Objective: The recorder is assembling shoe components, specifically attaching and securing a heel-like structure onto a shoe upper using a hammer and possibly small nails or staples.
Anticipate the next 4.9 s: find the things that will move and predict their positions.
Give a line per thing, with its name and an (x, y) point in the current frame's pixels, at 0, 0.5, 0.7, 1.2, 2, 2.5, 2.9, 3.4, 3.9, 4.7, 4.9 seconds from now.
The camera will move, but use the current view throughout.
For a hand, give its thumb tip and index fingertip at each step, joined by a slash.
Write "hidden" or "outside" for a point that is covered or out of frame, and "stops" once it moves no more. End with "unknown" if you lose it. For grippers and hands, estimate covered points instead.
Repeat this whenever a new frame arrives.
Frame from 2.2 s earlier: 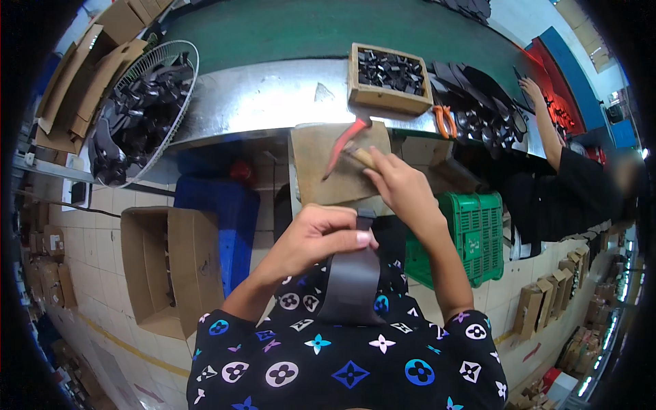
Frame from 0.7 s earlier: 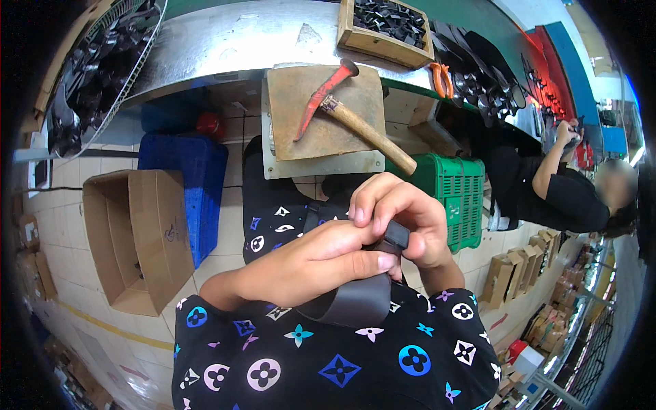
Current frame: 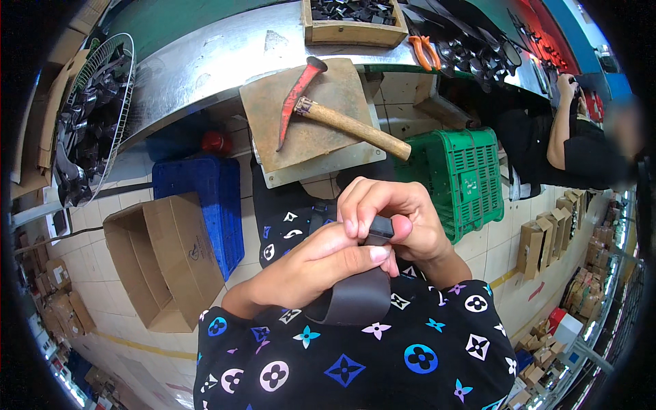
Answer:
red-headed hammer with wooden handle: (330, 117) (330, 117) (330, 117) (330, 117) (330, 117) (330, 117) (330, 117) (330, 117) (394, 153) (438, 146) (464, 123)
dark shoe sole with heel: (359, 289) (361, 292) (365, 288) (361, 283) (246, 201) (63, 102) hidden hidden hidden hidden hidden
dark shoe sole with heel: hidden hidden hidden hidden hidden (499, 19) (473, 14) (296, 172) (300, 147) stops
left hand: (383, 254)/(390, 266) (381, 251)/(391, 274) (377, 246)/(385, 263) (363, 240)/(376, 249) (153, 156)/(176, 145) (50, 103)/(54, 121) (78, 90)/(64, 98) (283, 75)/(308, 15) (287, 108)/(256, 84) (312, 7)/(310, 7) (357, 17)/(352, 12)
right hand: (411, 236)/(361, 234) (407, 239)/(358, 227) (387, 240)/(351, 202) (360, 227)/(336, 217) (398, 190)/(375, 155) (464, 76)/(460, 69) (510, 51)/(510, 43) (397, 31)/outside (385, 163)/(391, 159) (421, 146)/(418, 147) (430, 123)/(427, 116)

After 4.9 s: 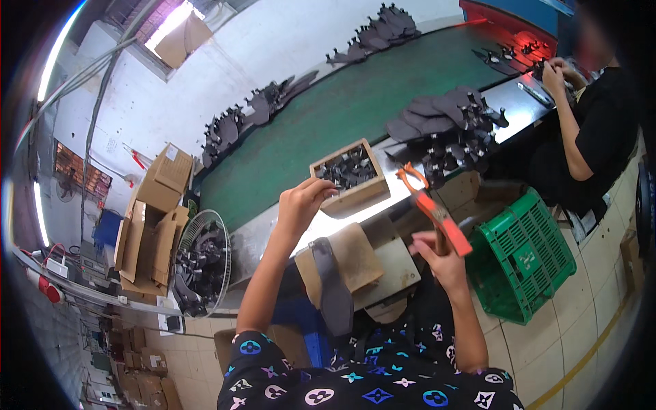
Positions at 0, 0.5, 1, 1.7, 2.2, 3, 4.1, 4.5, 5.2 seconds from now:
red-headed hammer with wooden handle: (441, 231) (359, 215) (333, 216) (328, 243) (334, 257) (365, 248) (344, 277) stops
dark shoe sole with heel: (332, 285) (332, 285) (346, 285) (352, 294) (352, 291) (355, 293) (347, 362) (176, 217) hidden
small black heel tip: (336, 189) (326, 252) (323, 236) (313, 257) (325, 249) (329, 247) (336, 320) hidden hidden
left hand: (335, 193)/(332, 190) (315, 260)/(315, 254) (327, 242)/(321, 234) (327, 254)/(321, 242) (327, 253)/(327, 243) (329, 258)/(323, 245) (308, 337)/(315, 329) (174, 221)/(166, 224) (238, 209)/(225, 190)
right hand: (417, 244)/(417, 237) (333, 254)/(337, 246) (323, 238)/(328, 231) (333, 252)/(327, 241) (333, 276)/(332, 259) (348, 267)/(345, 250) (331, 327)/(310, 306) (414, 241)/(412, 236) (408, 99)/(403, 91)

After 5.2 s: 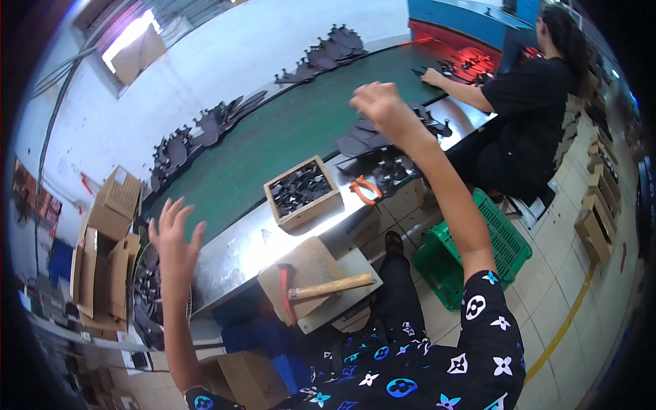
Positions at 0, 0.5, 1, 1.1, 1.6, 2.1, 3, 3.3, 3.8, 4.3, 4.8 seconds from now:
red-headed hammer with wooden handle: (314, 291) (322, 286) (442, 292) (439, 286) (401, 262) (332, 239) (294, 250) (291, 249) (287, 266) (303, 269) (295, 281)
dark shoe sole with heel: (384, 115) (249, 334) (297, 304) (303, 307) (303, 307) (303, 307) (330, 300) stops
small black heel tip: hidden hidden hidden hidden (287, 184) (302, 257) (294, 264) (294, 263) (294, 264) (293, 266) (299, 281)
left hand: (203, 227)/(189, 207) (258, 284)/(247, 259) (289, 245)/(268, 226) (287, 209)/(280, 198) (289, 190)/(287, 187) (297, 278)/(295, 267) (299, 269)/(292, 261) (300, 270)/(292, 259) (299, 271)/(291, 261) (295, 272)/(292, 263) (303, 276)/(259, 249)
right hand: (368, 114)/(364, 107) (326, 288)/(315, 252) (425, 294)/(425, 297) (425, 290)/(425, 293) (386, 264)/(385, 257) (305, 265)/(297, 246) (295, 261)/(294, 253) (296, 261)/(296, 252) (296, 264)/(289, 259) (311, 285)/(304, 264) (307, 291)/(291, 267)

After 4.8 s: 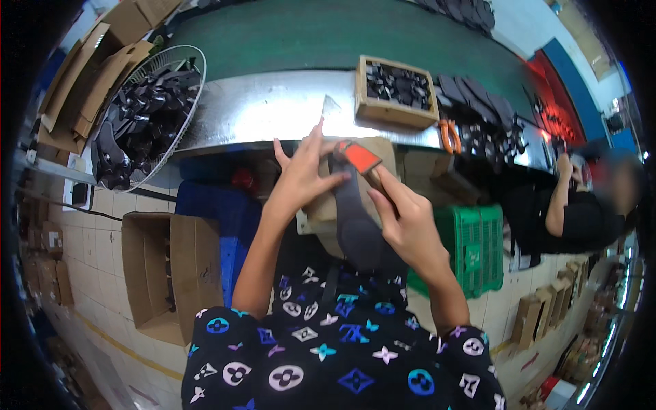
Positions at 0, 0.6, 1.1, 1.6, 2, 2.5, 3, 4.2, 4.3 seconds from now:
red-headed hammer with wooden handle: (373, 178) (381, 164) (373, 190) (373, 190) (373, 190) (373, 190) (392, 200) (507, 162) (504, 162)
dark shoe sole with heel: (355, 215) (360, 273) (374, 309) (271, 52) hidden hidden hidden hidden hidden
dark shoe sole with heel: hidden hidden hidden hidden hidden (493, 94) (349, 206) (379, 224) (379, 224)
small black heel tip: (353, 178) (365, 216) (398, 256) hidden hidden hidden hidden hidden hidden
left hand: (347, 173)/(317, 115) (359, 238)/(366, 227) (391, 280)/(401, 286) (194, 57)/(203, 66) (135, 52)/(129, 54) (376, 89)/(381, 35) (346, 175)/(348, 138) (427, 149)/(424, 138) (423, 166)/(420, 155)
right hand: (380, 198)/(382, 161) (386, 185)/(384, 159) (407, 274)/(383, 254) (449, 206)/(448, 181) (465, 196)/(465, 183) (483, 82)/(475, 86) (390, 219)/(407, 212) (459, 174)/(457, 149) (447, 178)/(443, 152)

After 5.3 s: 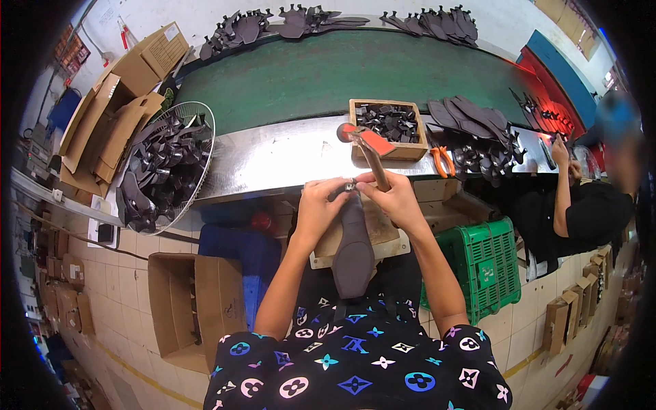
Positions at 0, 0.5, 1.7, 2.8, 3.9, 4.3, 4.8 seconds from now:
red-headed hammer with wooden handle: (373, 160) (349, 181) (383, 206) (356, 224) stops
dark shoe sole with heel: (353, 246) (355, 248) (358, 245) (373, 340) (334, 212) hidden hidden
small black heel tip: (350, 186) hidden (354, 184) (388, 298) hidden hidden hidden
left hand: (348, 195)/(346, 181) (351, 195)/(342, 185) (355, 206)/(350, 177) (384, 311)/(397, 319) (291, 178)/(288, 173) (134, 116)/(124, 111) (256, 117)/(252, 88)
right hand: (362, 186)/(360, 178) (359, 195)/(358, 182) (393, 233)/(394, 219) (407, 283)/(373, 299) (399, 236)/(384, 215) (448, 221)/(435, 217) (482, 113)/(486, 116)

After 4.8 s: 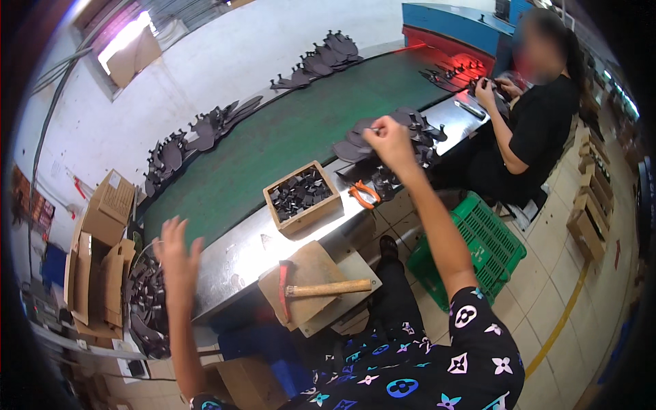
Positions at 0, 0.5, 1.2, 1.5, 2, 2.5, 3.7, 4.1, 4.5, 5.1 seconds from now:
red-headed hammer with wooden handle: (313, 290) (319, 284) (424, 269) (415, 233) (379, 252) (352, 240) (308, 268) (353, 265) (319, 278) (302, 296)
dark shoe sole with heel: (377, 129) (246, 313) (306, 298) (306, 298) (306, 298) (306, 298) (327, 305) (327, 303) (332, 300) (351, 364)
small black heel tip: hidden hidden hidden (286, 196) (306, 293) (302, 282) (296, 259) (297, 257) (305, 284) (318, 326)
left hand: (196, 243)/(182, 223) (231, 291)/(230, 280) (283, 196)/(280, 195) (288, 201)/(286, 193) (304, 301)/(297, 303) (299, 293)/(285, 287) (299, 268)/(295, 256) (308, 270)/(272, 240) (309, 271)/(298, 254) (324, 345)/(335, 340)
right hand: (368, 129)/(375, 127) (329, 293)/(331, 264) (409, 281)/(415, 295) (392, 251)/(388, 244) (322, 300)/(313, 278) (311, 291)/(307, 282) (325, 283)/(319, 265) (332, 296)/(329, 270) (334, 288)/(324, 269) (325, 300)/(314, 284)

